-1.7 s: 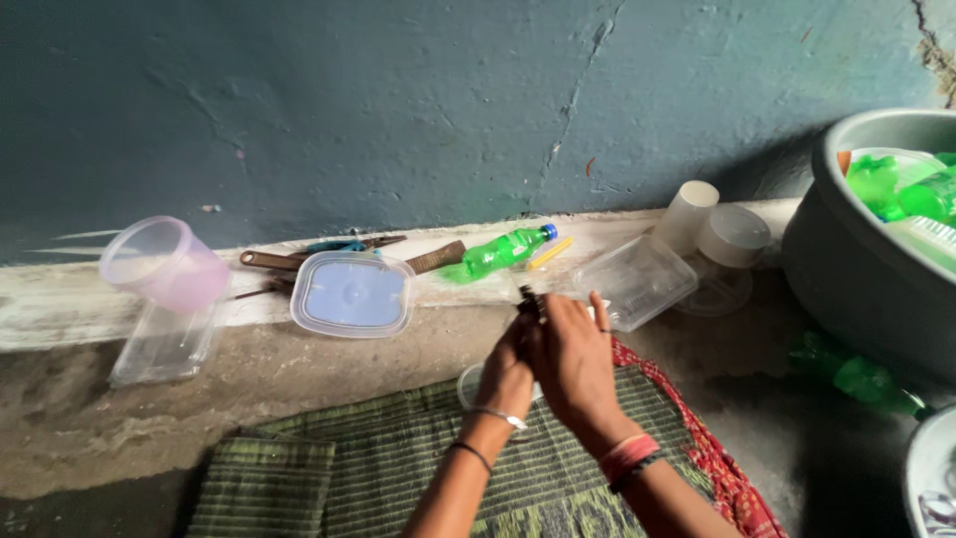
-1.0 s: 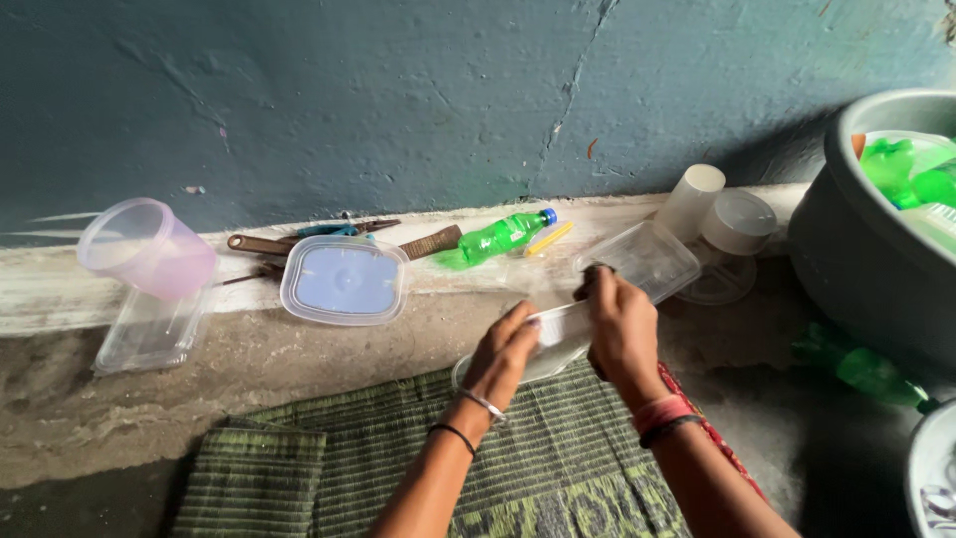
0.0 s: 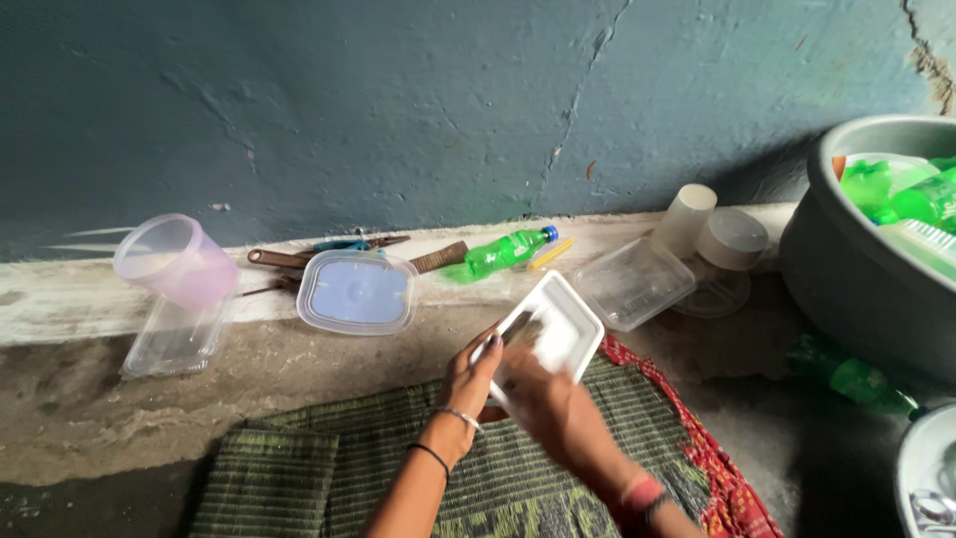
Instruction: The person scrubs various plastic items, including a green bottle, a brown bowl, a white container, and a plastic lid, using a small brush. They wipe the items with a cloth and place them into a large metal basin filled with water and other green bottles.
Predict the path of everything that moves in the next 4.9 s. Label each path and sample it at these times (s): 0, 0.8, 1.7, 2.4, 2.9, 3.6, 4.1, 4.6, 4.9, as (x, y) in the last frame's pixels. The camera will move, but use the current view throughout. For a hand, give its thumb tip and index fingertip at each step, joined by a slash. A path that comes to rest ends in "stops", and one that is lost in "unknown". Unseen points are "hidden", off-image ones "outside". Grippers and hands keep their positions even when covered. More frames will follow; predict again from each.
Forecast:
white rectangular plastic tray: (548, 336) (566, 328) (563, 371) (518, 286) (552, 299) (528, 343) (546, 292) (559, 315) (505, 326)
small dark olive cloth: (521, 341) (510, 367) (487, 396) (498, 378) (497, 351) (508, 348) (520, 351) (499, 352) (536, 372)
left hand: (495, 340)/(502, 326) (497, 308)/(504, 306) (470, 301)/(476, 279) (486, 295)/(471, 291) (476, 300)/(462, 280) (452, 308)/(430, 293) (497, 319)/(468, 284) (494, 302)/(470, 271) (440, 271)/(437, 258)
right hand: (512, 382)/(512, 367) (499, 433)/(510, 397) (480, 420)/(491, 374) (478, 436)/(496, 402) (504, 389)/(499, 358) (497, 404)/(492, 377) (518, 403)/(512, 383) (491, 389)/(498, 362) (528, 392)/(533, 377)

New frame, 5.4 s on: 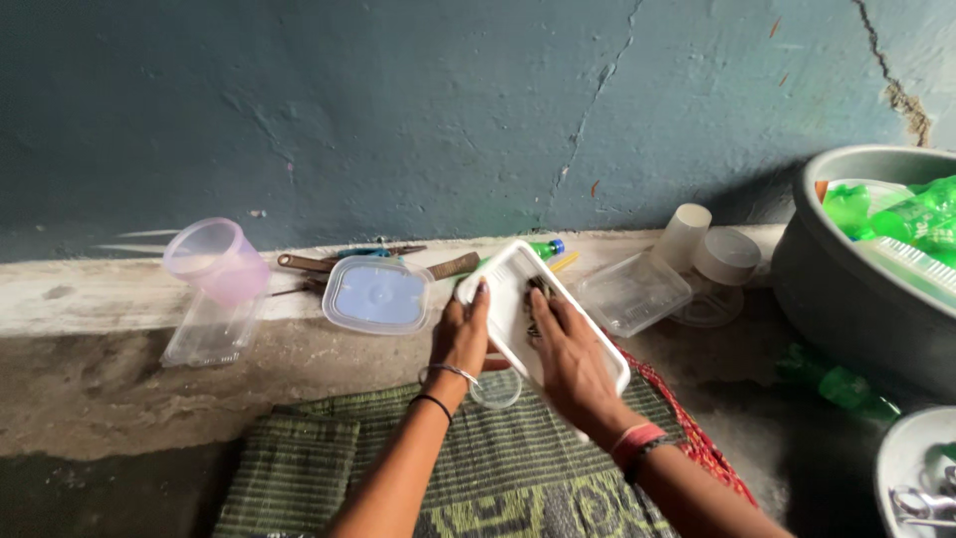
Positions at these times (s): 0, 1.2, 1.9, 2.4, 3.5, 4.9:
white rectangular plastic tray: (535, 321) (658, 227) (904, 161) (944, 178) stops
small dark olive cloth: (538, 303) (667, 312) (908, 196) (835, 179) (486, 368) (502, 237)
small round clear lid: (496, 384) (496, 384) (496, 384) (496, 384) (468, 380) hidden
left hand: (483, 286)/(481, 285) (611, 216)/(590, 213) (879, 211)/(828, 201) (771, 277)/(732, 250) (473, 382)/(461, 385) (487, 238)/(538, 222)
right hand: (526, 341)/(529, 286) (665, 302)/(668, 305) (918, 171)/(922, 174) (839, 178)/(848, 177) (493, 389)/(491, 365) (510, 246)/(524, 197)

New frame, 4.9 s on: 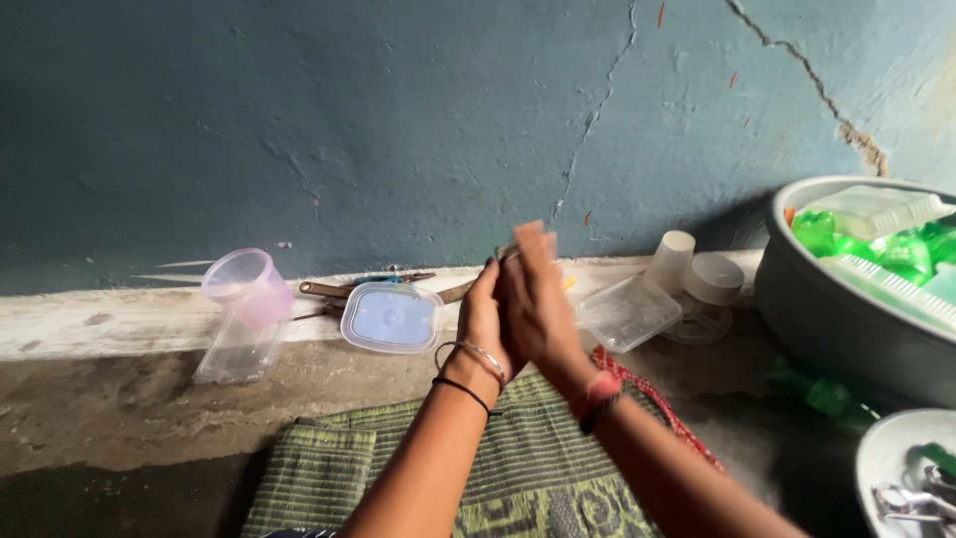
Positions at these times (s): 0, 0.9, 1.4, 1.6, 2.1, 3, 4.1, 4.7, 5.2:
small dark olive cloth: (505, 257) (487, 260) (503, 262) (476, 260) (495, 276) (518, 325) (508, 328) (510, 303) (518, 318)
small round clear lid: hidden hidden hidden (522, 289) (515, 307) (505, 335) (509, 321) (509, 344) (515, 324)
left hand: (493, 258)/(534, 246) (466, 265)/(509, 243) (484, 271)/(528, 252) (458, 268)/(497, 250) (486, 281)/(524, 268) (485, 295)/(520, 293) (479, 299)/(516, 286) (483, 298)/(518, 292) (499, 287)/(533, 272)
right hand: (512, 264)/(522, 225) (494, 302)/(505, 245) (507, 274)/(518, 221) (485, 317)/(493, 259) (505, 313)/(508, 267) (529, 300)/(506, 300) (516, 358)/(504, 335) (501, 304)/(504, 295) (515, 333)/(516, 315)

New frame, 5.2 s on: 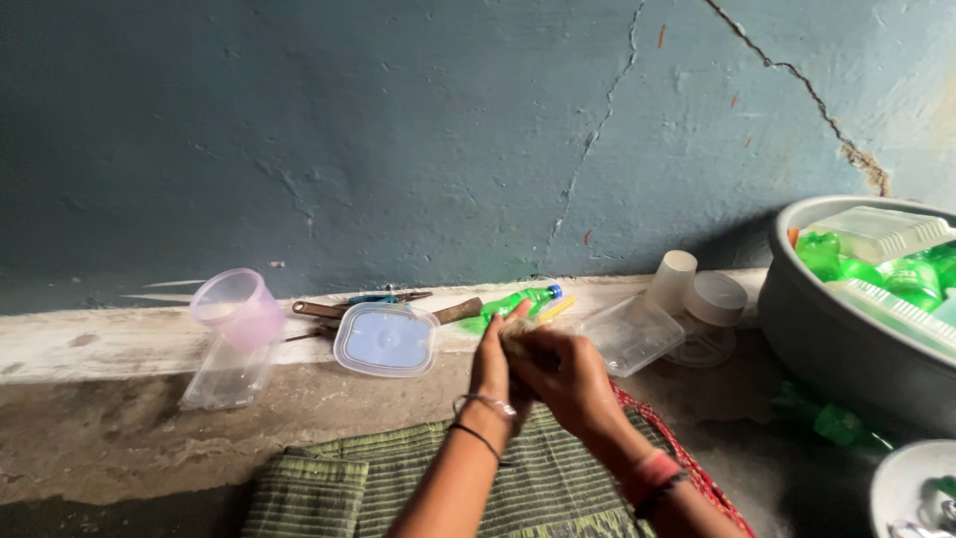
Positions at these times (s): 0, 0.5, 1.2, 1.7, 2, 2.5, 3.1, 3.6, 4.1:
small dark olive cloth: (518, 344) (543, 386) (534, 341) (534, 337) (546, 376) (631, 495) hidden hidden hidden
small round clear lid: (515, 347) (522, 364) (530, 375) (535, 365) (538, 358) (654, 345) (910, 287) (848, 300) (848, 300)
large grey basin of green bottles and plastics: (872, 311) (872, 311) (872, 311) (872, 311) (872, 311) (872, 311) (872, 311) (872, 311) outside
left hand: (498, 310)/(534, 294) (497, 329)/(533, 317) (508, 327)/(542, 316) (514, 302)/(551, 305) (511, 305)/(548, 305) (653, 313)/(666, 310) (829, 281)/(800, 289) (814, 315)/(762, 311) (840, 320)/(810, 320)
right hand: (516, 361)/(516, 342) (539, 397)/(533, 384) (538, 342)/(543, 328) (536, 326)/(538, 309) (564, 394)/(556, 381) (682, 325)/(678, 330) (948, 266)/(946, 268) outside outside

